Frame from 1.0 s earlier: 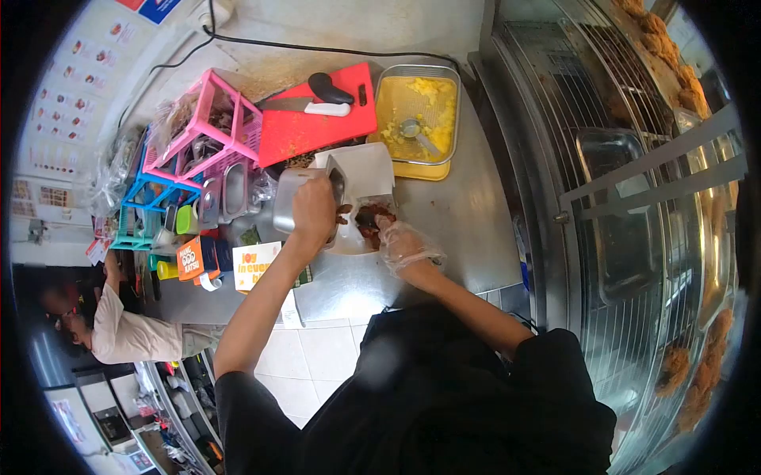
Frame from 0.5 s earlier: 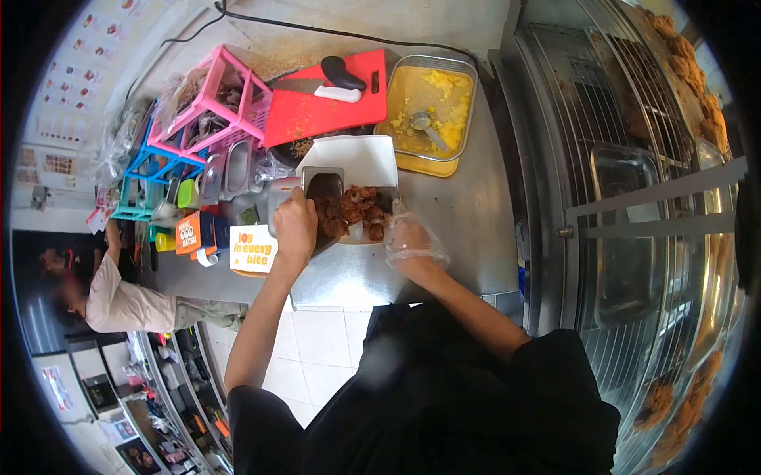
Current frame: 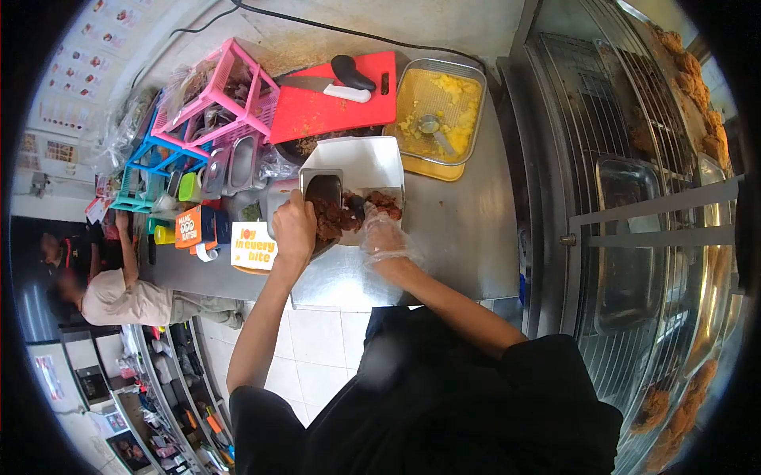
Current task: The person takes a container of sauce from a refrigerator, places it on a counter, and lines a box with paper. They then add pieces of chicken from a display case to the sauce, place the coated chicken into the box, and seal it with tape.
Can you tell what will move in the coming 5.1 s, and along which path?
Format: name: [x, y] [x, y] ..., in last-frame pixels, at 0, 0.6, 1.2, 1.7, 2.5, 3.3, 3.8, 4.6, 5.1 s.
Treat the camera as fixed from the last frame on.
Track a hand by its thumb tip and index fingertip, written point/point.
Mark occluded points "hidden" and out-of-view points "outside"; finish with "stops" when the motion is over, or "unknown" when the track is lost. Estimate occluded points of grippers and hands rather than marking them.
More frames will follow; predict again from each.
steel sauce container: [313, 205] [310, 204] [312, 202] [313, 196] [317, 204] [280, 195] [463, 217] [469, 206] [469, 206]
black ladle: [354, 205] [331, 223] hidden hidden hidden [353, 189] [472, 219] [485, 223] [485, 223]
sauce-coated chicken pieces: [348, 214] [372, 207] [376, 205] [375, 212] [353, 231] [356, 217] stops
left hand: [306, 199]/[300, 202] [306, 196]/[300, 197] [307, 196]/[302, 196] [299, 193]/[292, 198] [301, 197]/[293, 199] [254, 186]/[252, 187] [430, 203]/[423, 216] [422, 103]/[447, 109] [337, 114]/[341, 113]
right hand: [367, 228]/[369, 212] [348, 231]/[345, 225] [341, 226]/[343, 224] [324, 225]/[323, 222] [363, 222]/[363, 218] [376, 201]/[377, 196] [484, 213]/[489, 209] [422, 140]/[425, 128] [569, 208]/[551, 232]

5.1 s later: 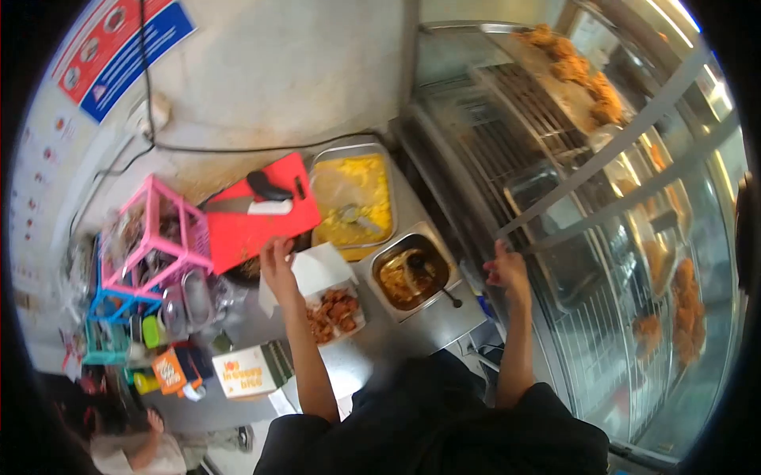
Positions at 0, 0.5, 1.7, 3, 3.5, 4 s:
white takeaway box with orange lettering: [323, 299] [308, 313] [338, 364] [139, 401] [161, 402] [148, 411]
orange katsu box: [176, 368] [176, 368] [176, 368] [176, 368] [184, 406] [158, 415]
left hand: [276, 239]/[276, 235] [269, 314]/[267, 312] [331, 387]/[326, 369] [154, 417]/[158, 405] [167, 415]/[172, 403] [139, 430]/[134, 423]
right hand: [495, 237]/[489, 260] [333, 284]/[342, 276] [372, 376]/[351, 367] [161, 398]/[139, 378] [160, 371]/[169, 364] [167, 349]/[170, 350]

